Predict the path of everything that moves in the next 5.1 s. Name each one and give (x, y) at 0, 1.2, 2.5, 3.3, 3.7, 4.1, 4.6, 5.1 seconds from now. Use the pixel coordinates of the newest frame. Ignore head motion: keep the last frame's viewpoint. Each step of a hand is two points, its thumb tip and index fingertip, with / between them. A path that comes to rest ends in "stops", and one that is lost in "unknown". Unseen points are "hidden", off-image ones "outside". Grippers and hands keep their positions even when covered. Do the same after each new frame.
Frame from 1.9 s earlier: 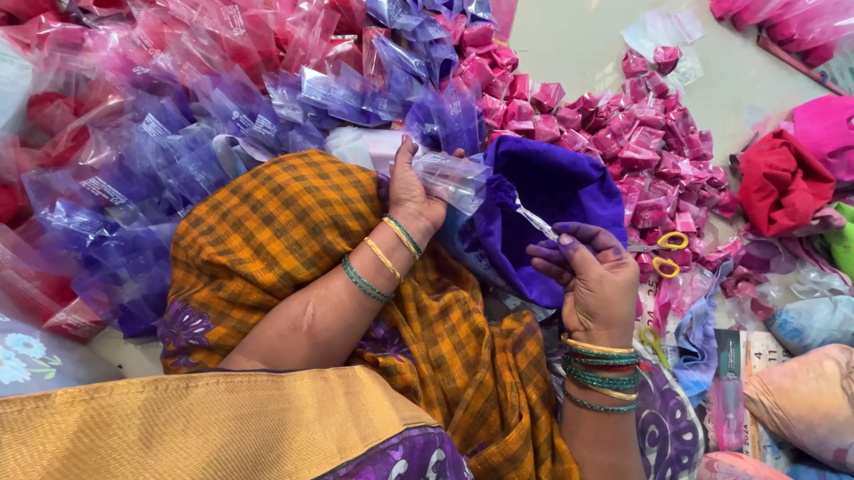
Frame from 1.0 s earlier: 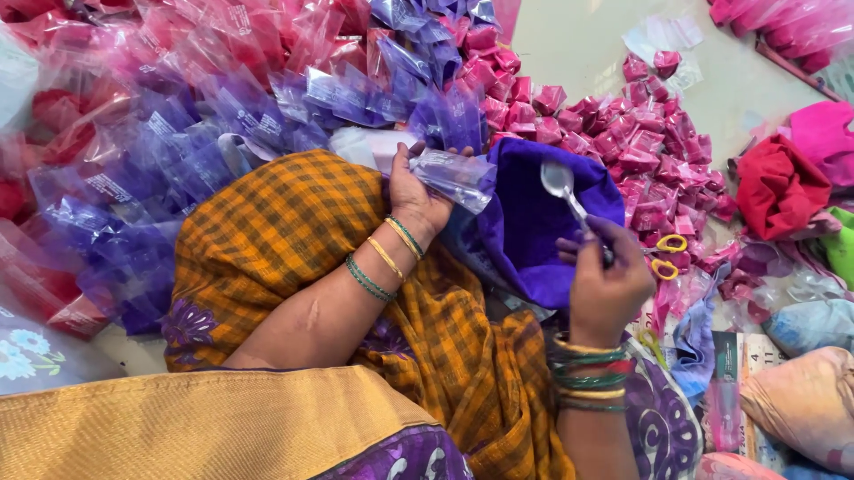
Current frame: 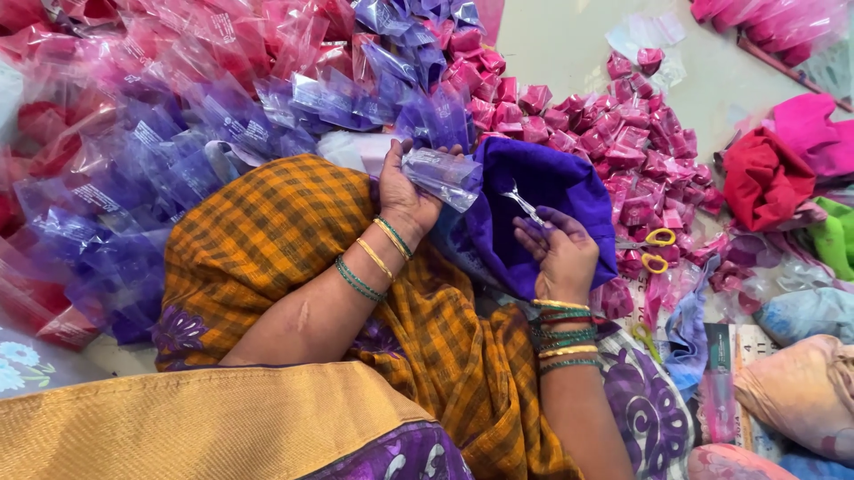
metal spoon: (526, 207) (488, 198) (537, 215) (541, 213) (516, 204) (497, 187) (511, 229) (511, 209)
clear plastic pouch with purple powder: (442, 176) (443, 173) (447, 172) (459, 173) (467, 174) (453, 174) (429, 167) (429, 164)
left hand: (393, 140)/(415, 141) (385, 144)/(415, 141) (390, 139)/(418, 137) (399, 138)/(428, 138) (406, 138)/(439, 136) (403, 140)/(458, 145) (404, 134)/(461, 135) (401, 132)/(406, 115)
right hand: (549, 223)/(542, 211) (499, 237)/(493, 206) (566, 232)/(557, 218) (583, 233)/(569, 218) (546, 223)/(536, 205) (527, 235)/(507, 198) (527, 228)/(522, 220) (526, 215)/(520, 203)

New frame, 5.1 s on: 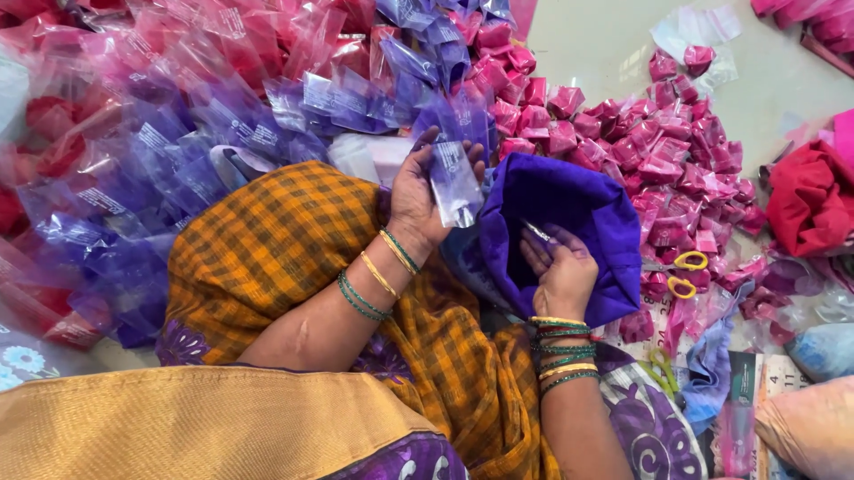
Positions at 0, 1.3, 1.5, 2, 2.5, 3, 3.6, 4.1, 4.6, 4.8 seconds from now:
metal spoon: (538, 233) (562, 242) (556, 245) (553, 248) (572, 221) (569, 242) (576, 255) (547, 253) (571, 255) (597, 260)
clear plastic pouch with purple powder: (455, 183) (466, 199) (469, 200) (482, 202) (540, 203) (534, 220) (517, 200) (508, 191) (509, 203) (512, 209)
left hand: (428, 147)/(435, 129) (392, 159)/(459, 159) (394, 158)/(463, 156) (402, 155)/(436, 161) (505, 166)/(491, 149) (505, 231)/(516, 214) (460, 175)/(512, 189) (454, 168)/(492, 178) (465, 172)/(496, 179) (464, 172)/(496, 184)
right hand: (554, 242)/(548, 228) (613, 274)/(603, 252) (610, 276)/(599, 256) (604, 275)/(594, 257) (611, 265)/(609, 239) (610, 282)/(591, 253) (598, 260)/(601, 249) (562, 248)/(558, 242) (606, 264)/(602, 258) (641, 277)/(639, 270)

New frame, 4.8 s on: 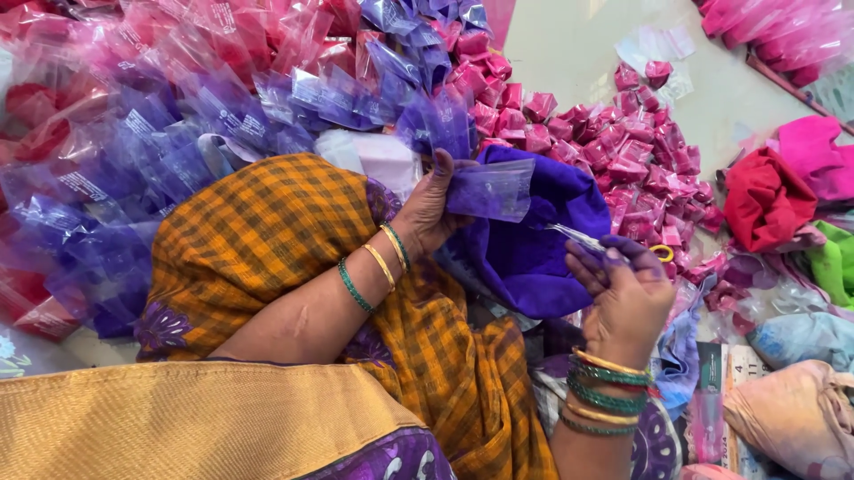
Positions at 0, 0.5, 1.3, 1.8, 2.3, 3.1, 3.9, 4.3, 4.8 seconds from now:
metal spoon: (572, 235) (597, 230) (545, 211) (579, 238) hidden hidden hidden hidden hidden
clear plastic pouch with purple powder: (490, 189) (493, 191) (508, 201) (497, 177) (525, 200) (534, 223) (529, 218) (532, 221) (496, 162)
left hand: (441, 153)/(474, 167) (439, 153)/(473, 169) (452, 158)/(490, 182) (442, 156)/(497, 173) (474, 184)/(517, 189) (525, 276)/(543, 216) (512, 217)/(526, 228) (512, 271)/(530, 233) (456, 141)/(508, 161)
right hand: (615, 248)/(613, 241) (644, 247)/(645, 239) (576, 254)/(557, 222) (598, 244)/(597, 227) (545, 240)/(577, 204) (555, 243)/(558, 235) (557, 224)/(570, 195) (565, 221)/(572, 220) (553, 239)/(569, 232)

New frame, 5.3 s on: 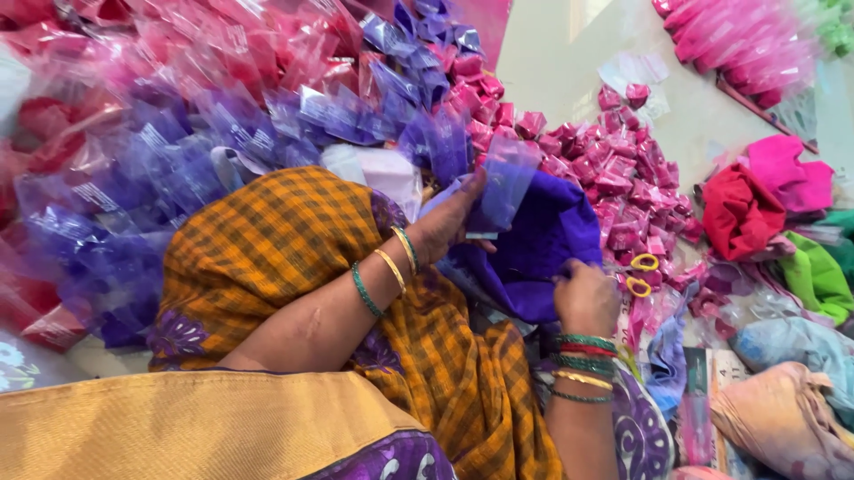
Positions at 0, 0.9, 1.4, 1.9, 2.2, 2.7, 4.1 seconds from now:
metal spoon: hidden hidden (544, 256) (617, 256) (619, 244) (574, 251) (537, 267)
clear plastic pouch with purple powder: (502, 187) (499, 191) (501, 185) (533, 223) (538, 233) (532, 241) (474, 208)
left hand: (479, 169)/(504, 184) (473, 174)/(500, 185) (470, 176)/(495, 184) (503, 272)/(518, 219) (496, 285)/(522, 231) (499, 259)/(517, 239) (458, 196)/(464, 192)
right hand: (555, 279)/(567, 265) (525, 248)/(539, 254) (563, 248)/(571, 250) (648, 257)/(648, 262) (658, 248)/(665, 251) (598, 256)/(610, 259) (545, 245)/(553, 248)

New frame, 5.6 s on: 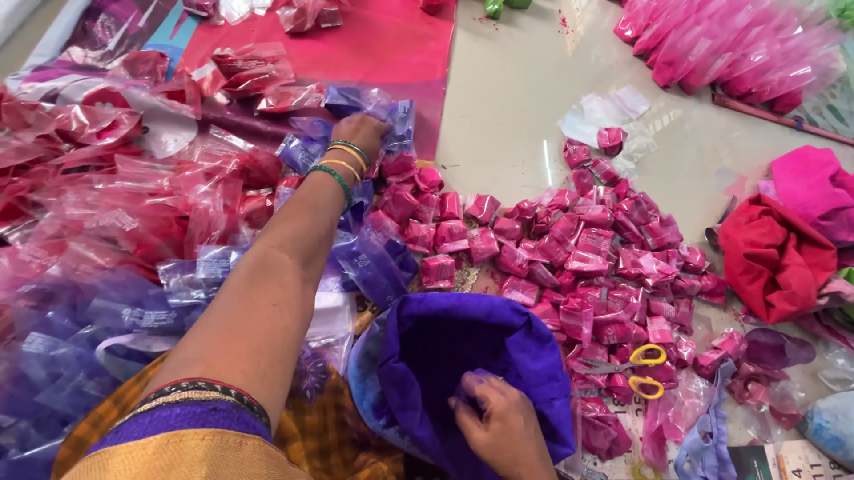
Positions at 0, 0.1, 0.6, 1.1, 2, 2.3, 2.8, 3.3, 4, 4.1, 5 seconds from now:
clear plastic pouch with purple powder: (360, 104) (351, 100) (306, 150) (306, 150) (306, 150) (306, 150) (306, 150) hidden hidden hidden hidden
clear plastic pouch with white print: hidden hidden hidden hidden (335, 300) (427, 380) (458, 450) (480, 414) outside outside outside
left hand: (380, 133)/(390, 129) (374, 130)/(383, 127) (291, 293)/(273, 283) (298, 287)/(291, 275) (324, 290)/(320, 280) (397, 375)/(414, 375) (430, 401)/(445, 394) (423, 412)/(431, 398) outside/(401, 478) outside (389, 436)/(384, 444)
right hand: (456, 402)/(464, 387) (455, 403)/(465, 386) (470, 397)/(489, 382) (509, 393)/(526, 396) (559, 394)/(625, 386) outside/(472, 397) (456, 448)/(464, 438) (544, 419)/(549, 429) outside outside outside

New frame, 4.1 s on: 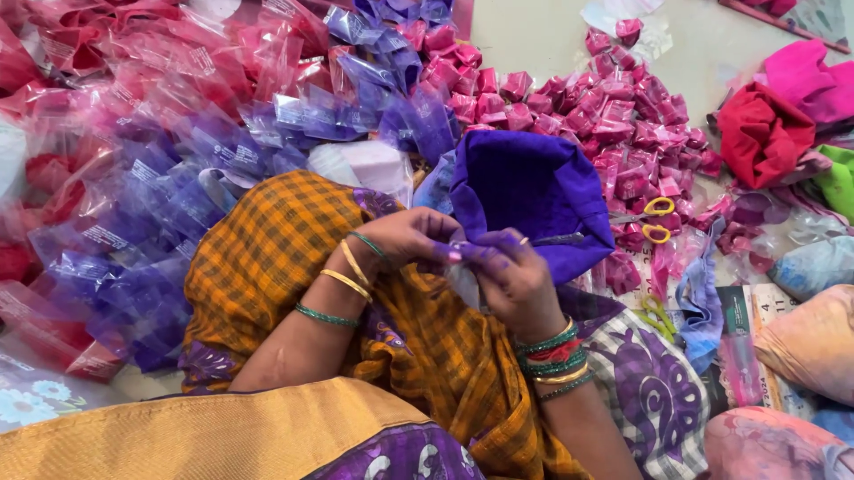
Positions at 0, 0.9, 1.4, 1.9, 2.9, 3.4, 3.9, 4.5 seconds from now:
metal spoon: (552, 240) (552, 240) (552, 240) (552, 240) (529, 226) (521, 226) (533, 200) (485, 197)
clear plastic pouch with white print: (464, 279) (438, 251) (467, 200) (415, 191) (406, 192) (404, 193) (404, 194) (406, 186)
left hand: (459, 254)/(457, 254) (444, 230)/(440, 237) (470, 212)/(456, 173) (407, 164)/(397, 143) (371, 147)/(395, 154) (365, 149)/(393, 157) (364, 152)/(400, 159) (344, 153)/(377, 150)
right hand: (477, 264)/(466, 245) (462, 271)/(453, 259) (458, 254)/(464, 225) (426, 253)/(427, 218) (521, 221)/(531, 222) (546, 216)/(555, 223) (559, 201)/(570, 209) (533, 198)/(546, 210)

